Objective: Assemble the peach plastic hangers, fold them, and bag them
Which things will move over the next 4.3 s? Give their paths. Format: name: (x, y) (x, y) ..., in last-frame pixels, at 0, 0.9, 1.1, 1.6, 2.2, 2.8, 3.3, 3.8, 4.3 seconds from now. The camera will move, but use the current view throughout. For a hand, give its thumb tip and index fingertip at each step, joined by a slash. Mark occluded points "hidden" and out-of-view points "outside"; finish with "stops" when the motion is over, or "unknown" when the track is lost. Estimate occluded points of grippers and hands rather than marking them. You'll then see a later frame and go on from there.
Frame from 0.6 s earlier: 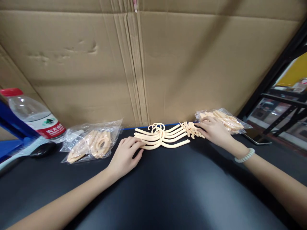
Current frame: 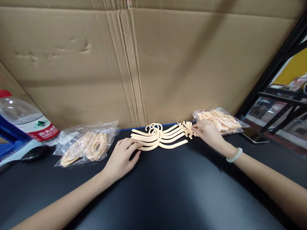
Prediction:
peach plastic hanger body: (159, 144) (157, 144) (157, 140) (150, 135) (151, 140) (152, 141) (147, 134) (150, 155) (152, 169)
peach hanger end piece: (195, 130) (186, 124) (193, 121) (193, 128) (187, 134) (186, 134) (192, 133) (196, 154) (199, 161)
left hand: (138, 151)/(143, 148) (140, 152)/(145, 152) (137, 150)/(143, 147) (132, 146)/(137, 144) (134, 149)/(137, 147) (134, 150)/(138, 149) (134, 150)/(139, 146) (131, 172)/(132, 174) (128, 179)/(130, 180)
right hand: (191, 127)/(192, 131) (190, 130)/(190, 125) (192, 127)/(192, 128) (186, 133)/(187, 135) (184, 139)/(184, 142) (180, 141)/(184, 143) (183, 136)/(181, 134) (199, 156)/(198, 154) (201, 162)/(204, 161)

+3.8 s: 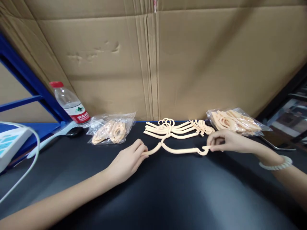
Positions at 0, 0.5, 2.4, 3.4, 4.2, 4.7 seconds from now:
peach plastic hanger body: (162, 143) (163, 155) stops
peach plastic hanger body: (170, 135) (170, 135) (169, 128) (157, 120) (160, 122) (160, 124)
peach hanger end piece: (206, 149) (208, 157) (206, 153) stops
peach hanger end piece: hidden hidden (202, 123) (214, 117) (210, 124) (206, 128)
left hand: (146, 153)/(146, 156) (143, 159)/(145, 160) (147, 133)/(147, 134) (141, 136)/(140, 136) (141, 138)/(139, 138) (143, 138)/(147, 134)
right hand: (209, 150)/(208, 149) (211, 157)/(213, 156) (206, 126)/(200, 127) (213, 116)/(212, 120) (207, 125)/(207, 128) (203, 130)/(202, 130)

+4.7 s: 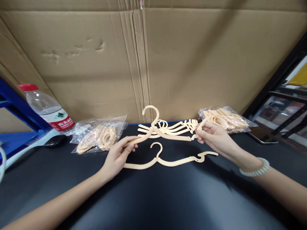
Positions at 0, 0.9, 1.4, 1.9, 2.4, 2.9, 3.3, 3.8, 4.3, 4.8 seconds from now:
peach plastic hanger body: (153, 127) (154, 133) (154, 133) (153, 128) (157, 162) (158, 167) (157, 160) (161, 157) stops
peach hanger end piece: (199, 128) (196, 132) (197, 132) (199, 134) (208, 147) (208, 166) (203, 160) (203, 156) (203, 152) (204, 152)
left hand: (134, 144)/(139, 138) (134, 145)/(138, 141) (134, 144)/(138, 141) (134, 143)/(137, 139) (129, 161)/(127, 164) (131, 173)/(127, 179) (133, 174)/(135, 171) (142, 163)/(145, 162) (142, 162)/(147, 159) (140, 160)/(146, 157)
right hand: (196, 131)/(196, 131) (192, 137)/(194, 140) (191, 140)/(193, 140) (189, 139)/(191, 141) (212, 144)/(216, 144) (212, 164)/(214, 167) (205, 156)/(203, 155) (196, 160)/(192, 155) (195, 157)/(193, 153) (204, 130)/(203, 131)

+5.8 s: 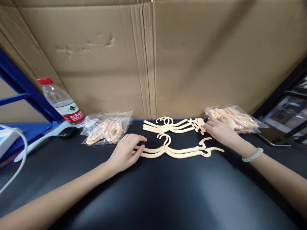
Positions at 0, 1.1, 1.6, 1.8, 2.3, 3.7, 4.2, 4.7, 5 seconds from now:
peach plastic hanger body: (170, 129) (170, 127) (159, 128) (159, 135) (161, 139) (160, 132) (165, 158) (164, 150) (164, 149)
peach hanger end piece: (204, 125) (208, 120) (215, 126) (208, 130) (205, 133) (212, 131) (214, 157) (208, 151) (207, 148)
left hand: (143, 146)/(147, 142) (152, 128)/(156, 130) (143, 138)/(147, 138) (142, 145)/(148, 145) (143, 147)/(148, 146) (143, 148)/(143, 146) (143, 163)/(142, 171) (145, 155)/(145, 158) (145, 153)/(147, 154)
right hand: (206, 127)/(204, 131) (204, 129)/(204, 129) (208, 129)/(209, 129) (203, 133)/(203, 136) (200, 138)/(203, 142) (212, 132)/(211, 130) (211, 158)/(215, 159) (207, 150)/(209, 151) (207, 146)/(208, 147)

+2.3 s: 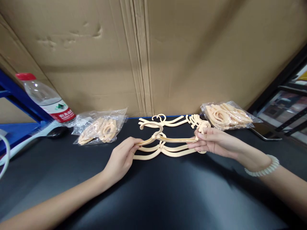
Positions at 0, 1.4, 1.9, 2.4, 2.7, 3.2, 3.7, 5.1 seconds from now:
peach plastic hanger body: (156, 137) (154, 130) (161, 156) (160, 148) stops
peach hanger end piece: (201, 130) (208, 128) (209, 154) (204, 147) stops
peach hanger end piece: hidden hidden hidden hidden hidden hidden (206, 124) (212, 112)
left hand: (137, 145)/(143, 144) (137, 147)/(138, 145) (138, 163)/(137, 170) (140, 154)/(140, 156) (140, 152)/(142, 152) (137, 151)/(145, 142) (137, 151)/(144, 142) (153, 122)/(153, 123)
right hand: (196, 135)/(198, 139) (208, 129)/(206, 127) (207, 154)/(210, 155) (203, 146)/(205, 147) (203, 142)/(204, 144) (204, 132)/(202, 134) (208, 122)/(206, 124) (216, 109)/(210, 107)

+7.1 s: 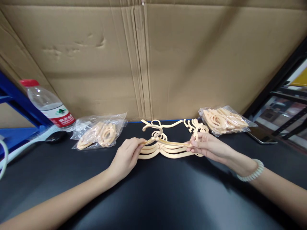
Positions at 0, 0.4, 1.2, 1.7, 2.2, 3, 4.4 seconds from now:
peach plastic hanger body: (156, 139) (158, 137) (149, 126) (159, 153) stops
peach hanger end piece: (195, 135) (196, 137) (198, 132) (206, 155) (204, 151) stops
left hand: (141, 146)/(146, 143) (142, 147)/(146, 144) (137, 142)/(139, 136) (141, 163)/(142, 167) (141, 161)/(143, 161) (142, 162)/(143, 165) (147, 133)/(150, 132)
right hand: (191, 143)/(194, 143) (188, 143)/(192, 143) (202, 133)/(202, 131) (208, 154)/(209, 155) (206, 149)/(208, 151) (206, 152)/(208, 152) (193, 132)/(192, 133)

